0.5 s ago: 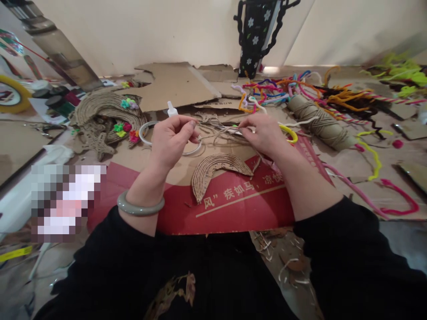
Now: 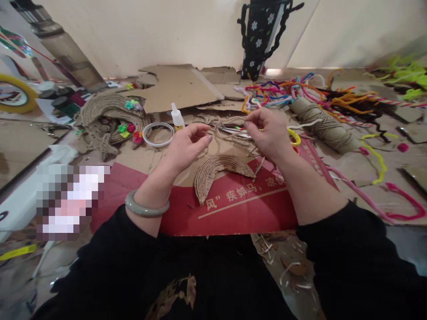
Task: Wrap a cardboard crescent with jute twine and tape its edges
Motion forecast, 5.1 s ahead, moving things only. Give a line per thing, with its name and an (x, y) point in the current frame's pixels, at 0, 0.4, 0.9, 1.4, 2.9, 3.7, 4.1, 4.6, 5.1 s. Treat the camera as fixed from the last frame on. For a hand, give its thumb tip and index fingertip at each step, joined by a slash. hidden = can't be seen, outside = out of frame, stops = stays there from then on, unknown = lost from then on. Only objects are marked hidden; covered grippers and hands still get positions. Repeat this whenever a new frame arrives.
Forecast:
thin white tape roll: (195, 145) (195, 143) (195, 141) (207, 134) (223, 149) (223, 138) (223, 132) (243, 121) (286, 140)
left hand: (211, 137)/(211, 130) (210, 142)/(209, 130) (195, 149)/(195, 152) (204, 140)/(204, 140) (212, 145)/(215, 146) (211, 137)/(208, 137) (217, 135)/(222, 130) (224, 150)/(223, 134) (208, 169)/(218, 151)
right hand: (247, 124)/(247, 124) (244, 125)/(242, 126) (251, 118)/(244, 119) (256, 126)/(247, 120) (228, 134)/(227, 134) (237, 121)/(240, 119) (227, 139)/(222, 135) (256, 106)/(257, 110) (287, 91)/(284, 106)

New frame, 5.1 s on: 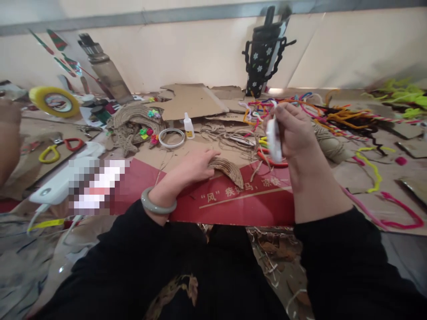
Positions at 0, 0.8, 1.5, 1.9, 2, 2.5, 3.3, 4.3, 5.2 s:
jute-wrapped cardboard crescent: (224, 166) (231, 121) (222, 112) (234, 127) (236, 129) (239, 131) stops
thin white tape roll: (274, 141) (251, 150) (254, 147) (248, 158) (248, 159) (247, 162) (243, 161) (245, 164) (241, 163)
left hand: (211, 169)/(221, 154) (219, 127)/(221, 102) (217, 125)/(206, 103) (229, 146)/(228, 118) (231, 148)/(231, 120) (233, 149)/(237, 125) (223, 132)/(227, 123) (230, 136)/(232, 133) (229, 147)/(231, 137)
right hand: (274, 105)/(274, 116) (250, 121)/(256, 128) (252, 119)/(257, 128) (236, 140)/(238, 146) (235, 142)/(236, 149) (236, 146)/(237, 153) (234, 143)/(231, 150) stops

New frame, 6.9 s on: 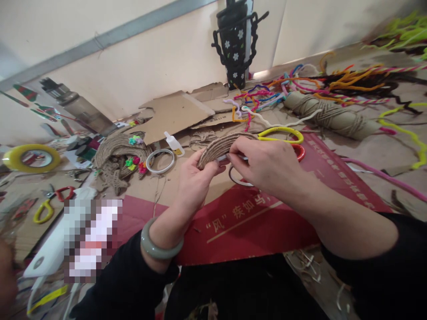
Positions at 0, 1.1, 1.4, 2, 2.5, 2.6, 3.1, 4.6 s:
jute-wrapped cardboard crescent: (225, 144) (223, 155) (223, 152) (218, 146) (220, 146) (220, 145) (223, 142) (217, 161)
thin white tape roll: (244, 175) (241, 170) (241, 168) (240, 167) (241, 166) (241, 166) (243, 164) (245, 170)
left hand: (220, 162)/(220, 150) (220, 171)/(223, 152) (217, 168)/(223, 167) (215, 162)/(215, 161) (219, 162)/(217, 162) (220, 162)/(217, 162) (217, 159)/(215, 159) (225, 173)/(221, 173)
right hand: (232, 152)/(235, 155) (226, 160)/(228, 139) (227, 159)/(225, 133) (226, 157)/(226, 153) (230, 153)/(235, 154) (230, 152)/(235, 154) (231, 150)/(231, 132) (238, 154)/(224, 146)

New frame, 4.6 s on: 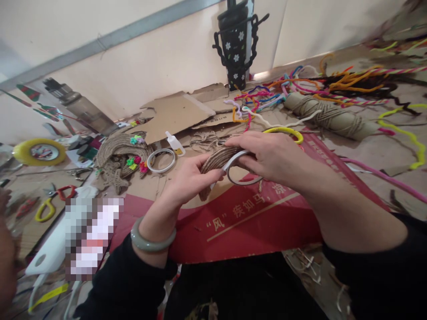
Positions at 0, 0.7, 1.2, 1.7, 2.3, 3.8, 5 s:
jute-wrapped cardboard crescent: (218, 160) (212, 155) (211, 152) (210, 151) (211, 150) (212, 152) (209, 154)
left hand: (226, 172)/(222, 173) (218, 166)/(217, 167) (214, 166)/(214, 164) (214, 164)/(211, 161) (217, 159)/(213, 162) (219, 163)/(214, 159) (220, 161)/(214, 161)
right hand: (238, 153)/(225, 146) (233, 154)/(227, 155) (231, 157)/(228, 159) (233, 153)/(229, 154) (238, 152)/(233, 153) (236, 154)/(230, 142) (233, 154)/(225, 156)

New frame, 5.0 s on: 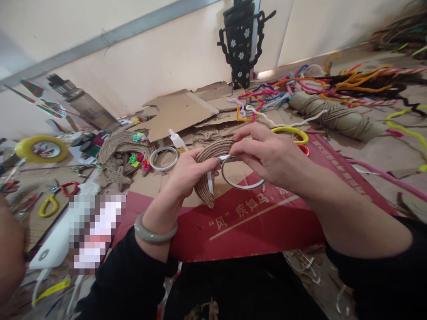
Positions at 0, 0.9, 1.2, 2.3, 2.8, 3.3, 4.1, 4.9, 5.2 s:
jute-wrapped cardboard crescent: (213, 152) (213, 151) (213, 151) (213, 157) (213, 158) (213, 157) (213, 156) (205, 157) (206, 156)
thin white tape roll: (242, 172) (247, 173) (248, 173) (248, 169) (248, 173) (248, 174) (250, 168) (241, 166) (242, 166)
right hand: (238, 153)/(230, 154) (234, 156)/(232, 158) (233, 157)/(232, 159) (233, 159)/(231, 161) (233, 159)/(232, 161) (233, 158)/(234, 160) (233, 154)/(231, 141) (237, 147)/(233, 144) (234, 153)/(233, 153)

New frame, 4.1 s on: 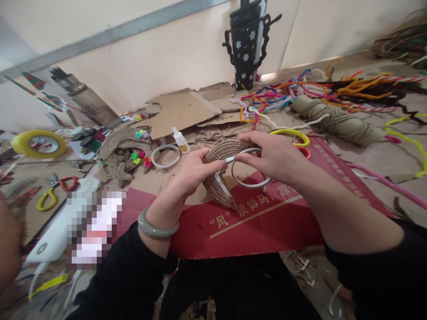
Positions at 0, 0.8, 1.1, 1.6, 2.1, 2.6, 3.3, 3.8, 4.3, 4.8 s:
thin white tape roll: (252, 168) (244, 165) (245, 166) (246, 167) (244, 164) (245, 163) stops
left hand: (230, 164)/(224, 162) (225, 156)/(220, 161) (224, 157)/(219, 160) (227, 154)/(221, 161) (228, 157)/(222, 161) (229, 159)/(223, 162) (227, 158)/(222, 160) (231, 157)/(224, 159) stops
right hand: (236, 153)/(234, 141) (241, 147)/(236, 144) (237, 153)/(236, 153) (237, 151)/(238, 153) (235, 153)/(236, 156) (235, 154)/(236, 157) (234, 154)/(234, 155) (237, 153)/(237, 155) (236, 151)/(239, 155) (235, 152)/(240, 159)

